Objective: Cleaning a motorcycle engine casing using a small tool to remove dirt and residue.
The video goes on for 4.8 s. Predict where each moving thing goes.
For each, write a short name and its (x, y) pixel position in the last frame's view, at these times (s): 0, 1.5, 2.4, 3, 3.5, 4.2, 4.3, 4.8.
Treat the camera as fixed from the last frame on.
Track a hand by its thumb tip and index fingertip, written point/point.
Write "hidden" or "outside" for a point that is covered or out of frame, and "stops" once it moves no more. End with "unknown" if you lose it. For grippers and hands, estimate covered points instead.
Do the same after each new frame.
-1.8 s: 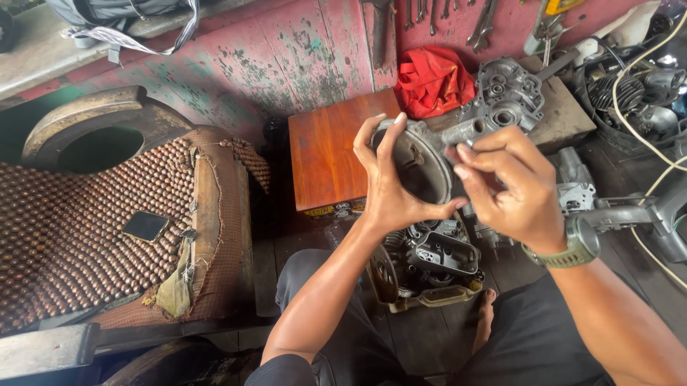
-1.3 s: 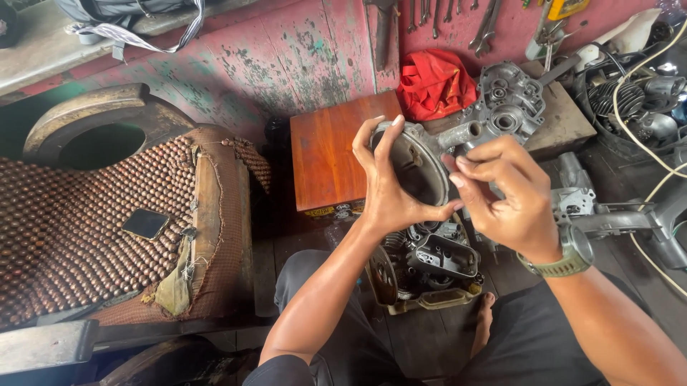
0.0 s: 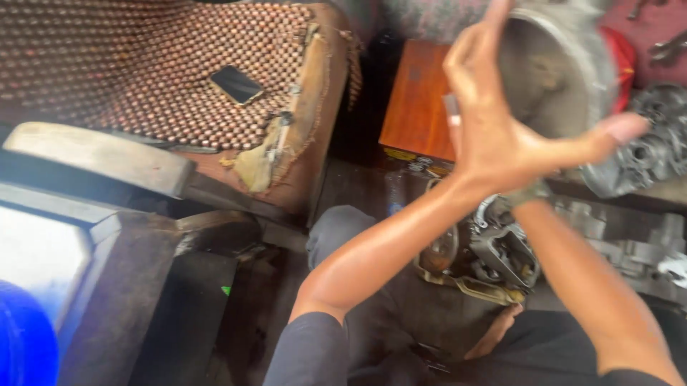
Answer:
grey metal engine cover with spout: (553, 75) (367, 106) (443, 129) (453, 146) (441, 141) (522, 165) (540, 171) (624, 171)
thin reddish scraper blade: hidden (459, 88) (499, 147) (522, 143) (526, 143) (567, 182) (592, 172) (671, 174)
left hand: (616, 135)/(498, 1) (389, 139)/(340, 70) (466, 175)/(430, 83) (472, 193)/(446, 95) (455, 183)/(433, 91) (538, 201)/(512, 121) (555, 207)/(531, 128) (641, 205)/(612, 126)
right hand: (478, 120)/(481, 117) (460, 104)/(470, 80) (498, 154)/(494, 135) (522, 152)/(516, 132) (530, 153)/(526, 127) (567, 186)/(552, 170) (593, 180)/(584, 158) (665, 180)/(662, 159)

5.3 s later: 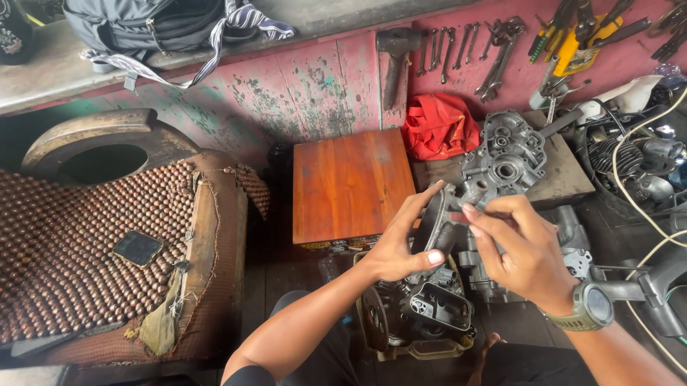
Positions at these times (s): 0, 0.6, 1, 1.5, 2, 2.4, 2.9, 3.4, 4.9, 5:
grey metal engine cover with spout: (442, 225) (473, 212) (470, 214) (469, 205) (449, 210) (447, 218) (444, 219) (447, 220) (456, 221) (457, 221)
thin reddish scraper blade: (480, 221) (512, 215) (511, 211) (512, 201) (490, 201) (487, 205) (485, 212) (485, 219) (500, 217) (501, 217)
left hand: (441, 255)/(441, 183) (480, 249)/(473, 167) (475, 247)/(471, 168) (473, 237)/(470, 160) (452, 234)/(450, 168) (442, 252)/(449, 173) (439, 247)/(444, 173) (439, 244)/(447, 175) (450, 246)/(458, 180) (449, 245)/(460, 179)
right hand: (478, 225)/(470, 210) (509, 215)/(501, 201) (503, 214)/(497, 205) (504, 203)/(496, 196) (486, 201)/(474, 195) (482, 204)/(472, 199) (482, 213)/(468, 207) (476, 221)/(466, 217) (495, 218)/(482, 214) (495, 220)/(481, 215)

